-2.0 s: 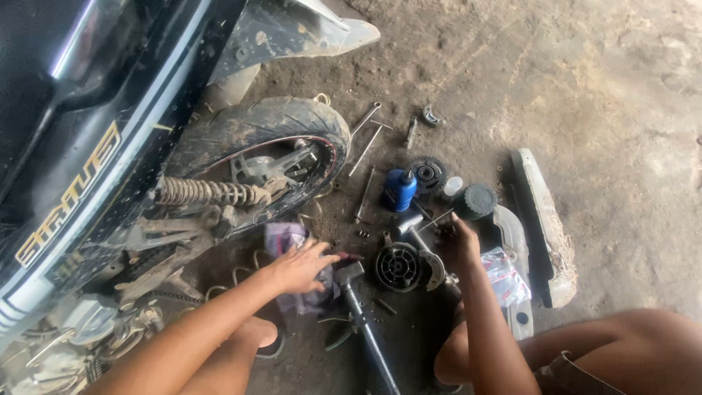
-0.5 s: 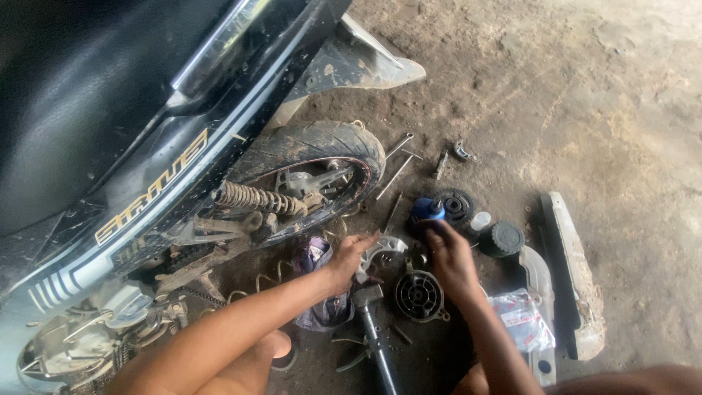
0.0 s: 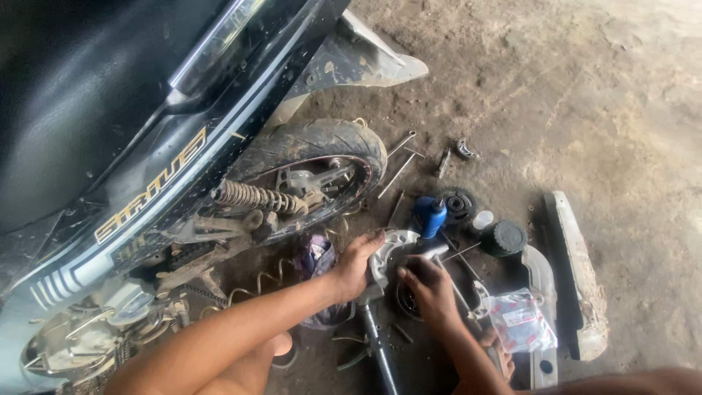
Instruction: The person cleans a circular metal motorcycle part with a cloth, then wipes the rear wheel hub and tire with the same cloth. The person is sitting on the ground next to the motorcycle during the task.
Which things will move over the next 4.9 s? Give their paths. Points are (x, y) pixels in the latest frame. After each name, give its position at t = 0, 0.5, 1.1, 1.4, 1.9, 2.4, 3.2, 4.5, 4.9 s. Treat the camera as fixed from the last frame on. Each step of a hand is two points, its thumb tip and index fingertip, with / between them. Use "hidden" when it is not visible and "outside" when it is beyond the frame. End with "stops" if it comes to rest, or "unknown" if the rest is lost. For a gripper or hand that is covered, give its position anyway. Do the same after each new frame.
curved silver brake shoe: (385, 248) (388, 243) (390, 243) (389, 246) (402, 253) (401, 253) (383, 243) (356, 212) (356, 202)
curved silver brake shoe: (482, 298) (482, 298) (482, 298) (482, 298) (482, 298) (482, 295) (483, 292) (378, 247) (357, 283)
clear plastic packet with red print: (522, 321) (522, 321) (522, 321) (522, 321) (522, 321) (522, 321) (527, 324) (538, 329) (538, 329)
left hand: (384, 236)/(392, 241) (384, 230)/(396, 233) (384, 231)/(397, 230) (383, 236)/(395, 240) (403, 254)/(408, 249) (404, 262)/(401, 246) (390, 248)/(378, 233) (362, 217)/(356, 212) (361, 207)/(358, 211)
right hand: (399, 273)/(398, 264) (395, 272)/(396, 268) (395, 271)/(395, 270) (416, 260)/(411, 259) (423, 255)/(420, 257) (424, 258)/(418, 256) (479, 317)/(485, 320) (418, 251)/(394, 243) (364, 290)/(358, 268)

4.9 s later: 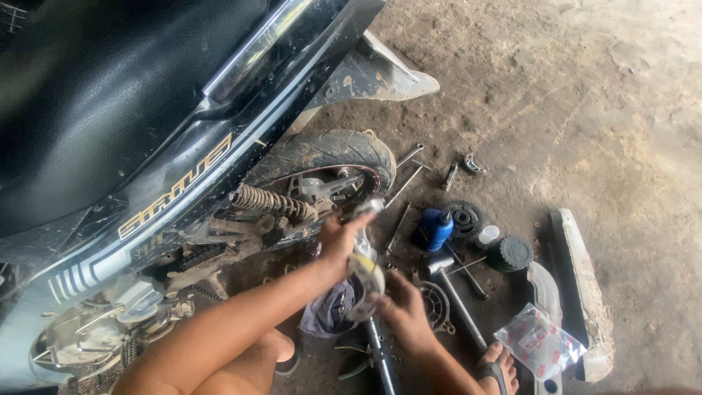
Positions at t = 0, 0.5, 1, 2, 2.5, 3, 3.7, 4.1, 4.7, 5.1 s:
curved silver brake shoe: (366, 210) (377, 223) (383, 228) (391, 232) (387, 241) (383, 252) (379, 237) (379, 241) stops
curved silver brake shoe: (370, 285) (420, 258) (426, 260) (421, 260) (426, 262) (415, 264) (409, 248) (414, 242) stops
left hand: (371, 214)/(368, 218) (385, 230)/(374, 218) (392, 239)/(378, 221) (396, 243)/(390, 229) (396, 238)/(388, 226) (391, 232)/(393, 236) (385, 223)/(381, 221) (389, 224)/(384, 226) (391, 226)/(392, 229) (392, 226)/(386, 228)
right hand: (373, 295)/(366, 274) (424, 264)/(419, 252) (429, 264)/(426, 255) (420, 267)/(419, 252) (432, 262)/(424, 249) (419, 262)/(417, 252) (430, 270)/(425, 243) (404, 279)/(407, 266) (396, 280)/(391, 271) (396, 276)/(391, 269)

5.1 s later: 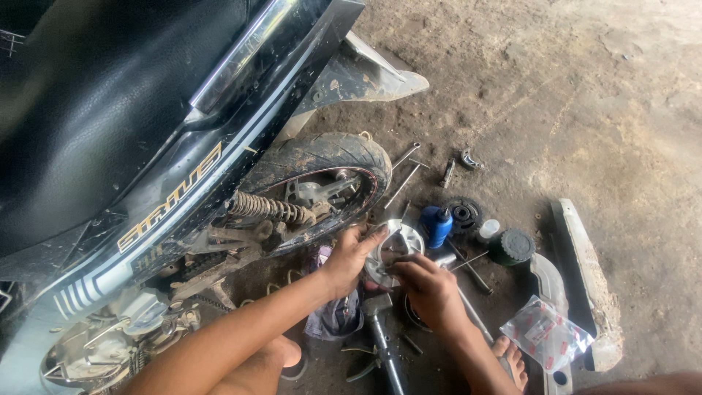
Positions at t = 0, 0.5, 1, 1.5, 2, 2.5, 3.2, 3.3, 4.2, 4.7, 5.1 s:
curved silver brake shoe: (378, 247) (374, 245) (380, 250) (377, 247) (381, 245) (382, 247) (383, 244) (385, 243) (391, 242) (378, 285) (362, 282)
curved silver brake shoe: (412, 245) (408, 250) (420, 256) (421, 256) (426, 255) (426, 255) (429, 249) (431, 248) (437, 250) (417, 299) (403, 293)
left hand: (387, 227)/(383, 229) (382, 221)/(383, 230) (390, 230)/(368, 224) (396, 274)/(378, 227) (403, 268)/(376, 220) (406, 272)/(393, 238) (406, 268)/(386, 229) (408, 267)/(387, 229) (403, 271)/(397, 233) (380, 241)/(417, 269) (385, 264)/(385, 248)
right hand: (394, 276)/(389, 269) (419, 250)/(428, 231) (423, 253)/(414, 254) (422, 253)/(421, 258) (428, 249)/(420, 253) (425, 252)/(426, 258) (432, 249)/(430, 258) (435, 249)/(432, 258) (440, 264)/(442, 255) (408, 289)/(426, 280) (416, 291)/(409, 252)

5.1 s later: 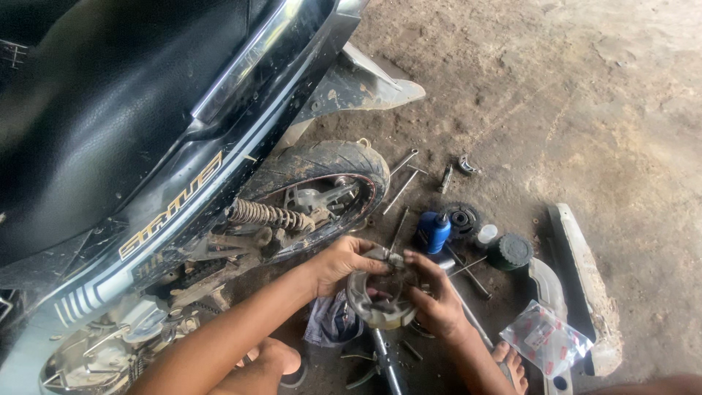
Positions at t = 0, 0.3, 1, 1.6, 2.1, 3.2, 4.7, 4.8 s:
curved silver brake shoe: (361, 287) (358, 267) (370, 282) (371, 288) (387, 258) (427, 272) (431, 339) (433, 341)
curved silver brake shoe: (401, 297) (399, 275) (411, 289) (411, 293) (423, 274) (458, 279) (458, 346) (461, 348)
left hand: (383, 270)/(383, 253) (379, 250)/(377, 233) (394, 273)/(389, 247) (398, 266)/(390, 249) (412, 272)/(404, 268) (438, 269)/(436, 259) (416, 300)/(422, 300) (420, 300)/(425, 301)
right hand: (413, 296)/(407, 257) (407, 278)/(406, 251) (411, 266)/(402, 257) (398, 260)/(395, 256) (416, 248)/(416, 242) (443, 255)/(445, 254) (442, 314)/(449, 321) (445, 317)/(450, 324)

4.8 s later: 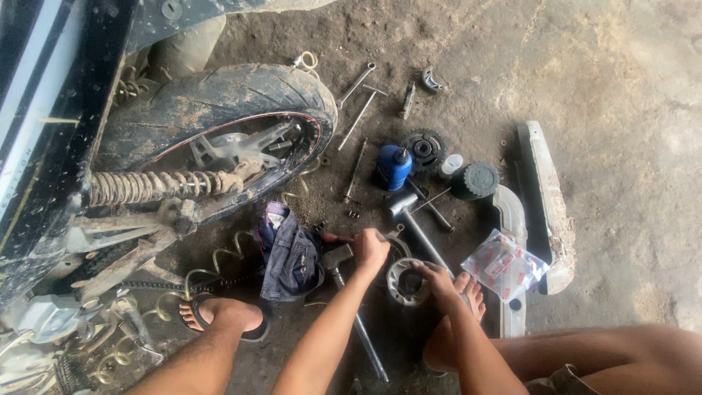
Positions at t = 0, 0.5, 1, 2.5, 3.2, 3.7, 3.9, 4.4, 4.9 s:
curved silver brake shoe: (395, 282) (390, 284) (405, 235) (376, 244) (380, 235) (380, 236) (380, 240) (369, 252) (367, 244)
curved silver brake shoe: (422, 286) (418, 288) (436, 239) (406, 252) (410, 242) (412, 242) (412, 246) (399, 257) (400, 244)
round dark ribbed brake plate: (395, 258) (395, 260) (381, 277) stops
left hand: (380, 242)/(386, 242) (382, 244)/(386, 245) (382, 225)/(386, 234) (385, 232)/(388, 220) (388, 225)/(383, 221) (390, 227)/(386, 218) (389, 231)/(385, 221) (371, 219)/(379, 214) (386, 252)/(381, 231)
right hand: (405, 259)/(412, 262) (406, 261)/(415, 262) (434, 220)/(443, 224) (393, 218)/(393, 236) (400, 233)/(403, 221) (401, 231)/(404, 217) (402, 232)/(403, 219) (391, 232)/(388, 234) (389, 234)/(408, 228)

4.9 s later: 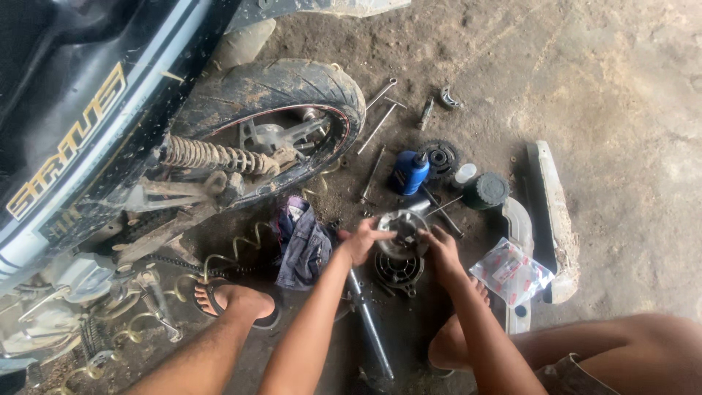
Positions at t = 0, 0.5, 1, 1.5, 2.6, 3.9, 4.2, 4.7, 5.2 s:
curved silver brake shoe: (388, 234) (381, 252) (384, 243) (385, 239) (387, 240) (388, 236) (385, 236) (380, 257) (387, 230)
curved silver brake shoe: (419, 237) (413, 257) (413, 246) (414, 242) (415, 243) (416, 236) (416, 236) (410, 260) (416, 232)
left hand: (406, 241)/(402, 224) (392, 245)/(392, 230) (391, 242)/(390, 225) (391, 239)/(390, 221) (395, 238)/(394, 224) (413, 240)/(403, 241) (401, 247)/(394, 235) (391, 255)/(390, 243) (394, 234)/(392, 223)
right hand: (412, 225)/(426, 224) (402, 235)/(406, 242) (403, 228)/(408, 237) (408, 226)/(411, 232) (403, 227)/(409, 226) (418, 229)/(416, 233) (404, 241)/(409, 235) (401, 238)/(405, 243) (409, 221)/(414, 228)

